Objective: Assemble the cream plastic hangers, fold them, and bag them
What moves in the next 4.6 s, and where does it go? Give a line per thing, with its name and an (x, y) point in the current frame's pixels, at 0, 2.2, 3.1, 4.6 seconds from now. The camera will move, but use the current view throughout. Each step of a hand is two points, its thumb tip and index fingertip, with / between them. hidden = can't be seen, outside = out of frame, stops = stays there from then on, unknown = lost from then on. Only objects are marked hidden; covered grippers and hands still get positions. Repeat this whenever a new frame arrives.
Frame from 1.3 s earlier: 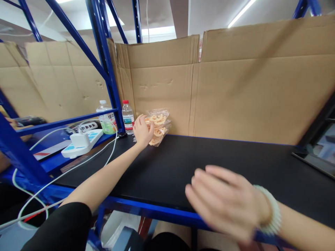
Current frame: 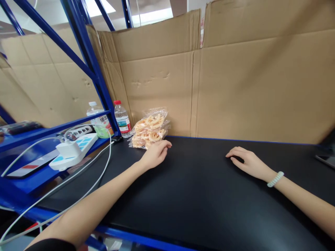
clear bag of cream plastic hanger parts: (152, 121) (152, 121) (151, 122) (169, 119)
left hand: (167, 150)/(173, 150) (251, 181)/(254, 153) (142, 122)/(140, 121) (163, 116)/(160, 114)
right hand: (231, 157)/(227, 158) (225, 158)/(220, 157) (159, 117)/(159, 120) (171, 115)/(170, 118)

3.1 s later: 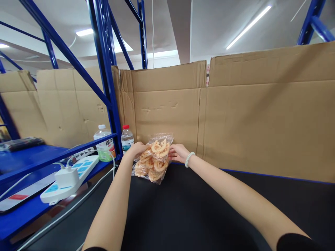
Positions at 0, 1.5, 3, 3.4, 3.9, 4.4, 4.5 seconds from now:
clear bag of cream plastic hanger parts: (158, 149) (178, 148) (216, 189) (217, 194) stops
left hand: (150, 147)/(147, 146) (172, 143)/(168, 141) (206, 201)/(195, 170) (196, 206)/(201, 176) (205, 195)/(203, 175) (206, 199)/(204, 178) (206, 199)/(204, 178)
right hand: (167, 144)/(167, 146) (180, 144)/(179, 146) (236, 181)/(234, 179) (247, 218)/(232, 200) (231, 218)/(212, 195) (222, 221)/(201, 193) (221, 222)/(201, 195)

